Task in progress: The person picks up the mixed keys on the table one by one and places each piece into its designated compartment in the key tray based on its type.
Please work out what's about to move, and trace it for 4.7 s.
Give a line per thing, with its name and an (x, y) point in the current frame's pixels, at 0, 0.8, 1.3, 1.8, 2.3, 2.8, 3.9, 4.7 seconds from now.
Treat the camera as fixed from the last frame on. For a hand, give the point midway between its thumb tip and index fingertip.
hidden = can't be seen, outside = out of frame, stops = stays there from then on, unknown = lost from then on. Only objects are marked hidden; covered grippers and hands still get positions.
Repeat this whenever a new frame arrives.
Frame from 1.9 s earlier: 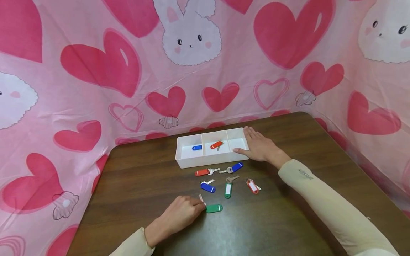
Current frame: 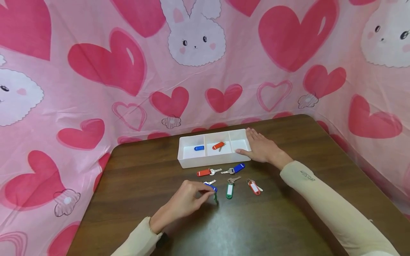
key with green tag: (216, 197) (221, 176) (222, 171) (223, 163) (224, 156) (223, 150) (228, 135) (232, 131)
left hand: (214, 196) (219, 173) (220, 167) (221, 158) (222, 152) (223, 144) (228, 128) (231, 123)

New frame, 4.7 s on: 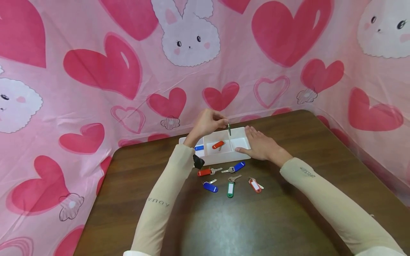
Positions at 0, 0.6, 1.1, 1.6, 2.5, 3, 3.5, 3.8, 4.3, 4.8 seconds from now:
key with green tag: (229, 129) (229, 129) (233, 131) (237, 131) (235, 143) stops
left hand: (229, 121) (229, 123) (232, 124) (236, 124) (236, 131) (234, 139) (228, 150) (221, 157) (214, 169) (206, 178)

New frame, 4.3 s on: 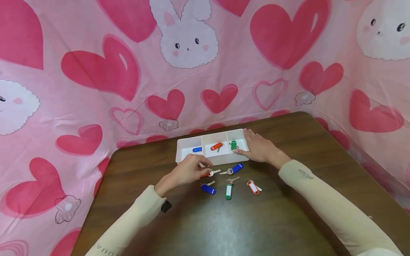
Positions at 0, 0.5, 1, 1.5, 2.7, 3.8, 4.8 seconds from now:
left hand: (212, 171) (205, 180) (201, 185) (200, 189) (201, 192) (199, 190) (199, 182)

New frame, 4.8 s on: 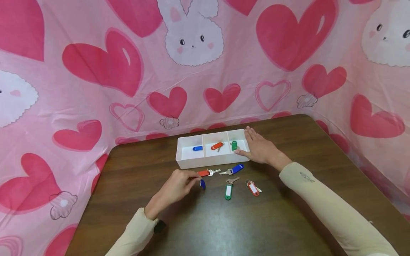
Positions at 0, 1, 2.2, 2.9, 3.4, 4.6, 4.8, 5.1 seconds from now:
key with dark blue tag: (202, 183) (205, 173) (196, 149) (192, 139) (192, 137) (195, 138) (197, 140) (195, 146)
left hand: (200, 182) (202, 171) (192, 144) (188, 134) (188, 131) (192, 133) (192, 134) (191, 137)

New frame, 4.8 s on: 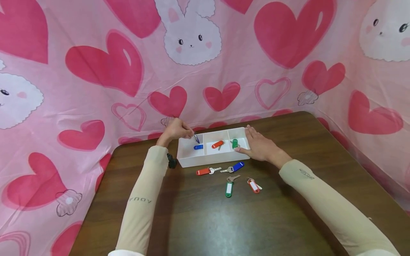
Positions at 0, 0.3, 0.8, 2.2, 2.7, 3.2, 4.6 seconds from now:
key with dark blue tag: (197, 139) (195, 145) (189, 150) stops
key with red tag: (206, 171) (206, 171) (206, 171) (206, 171) (206, 171) (207, 172) (214, 175)
left hand: (192, 133) (192, 136) (193, 140) (200, 160) (208, 168) (211, 173) (214, 176)

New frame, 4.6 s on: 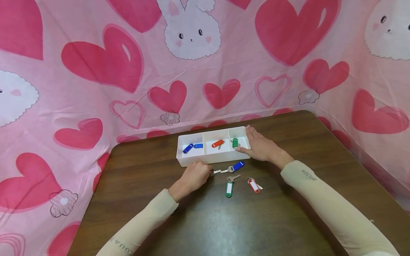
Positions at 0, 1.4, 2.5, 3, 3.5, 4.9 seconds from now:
key with red tag: (212, 172) (206, 179) (206, 173) (206, 163) (208, 160) (209, 139)
left hand: (212, 173) (208, 177) (207, 171) (205, 161) (206, 155) (207, 132)

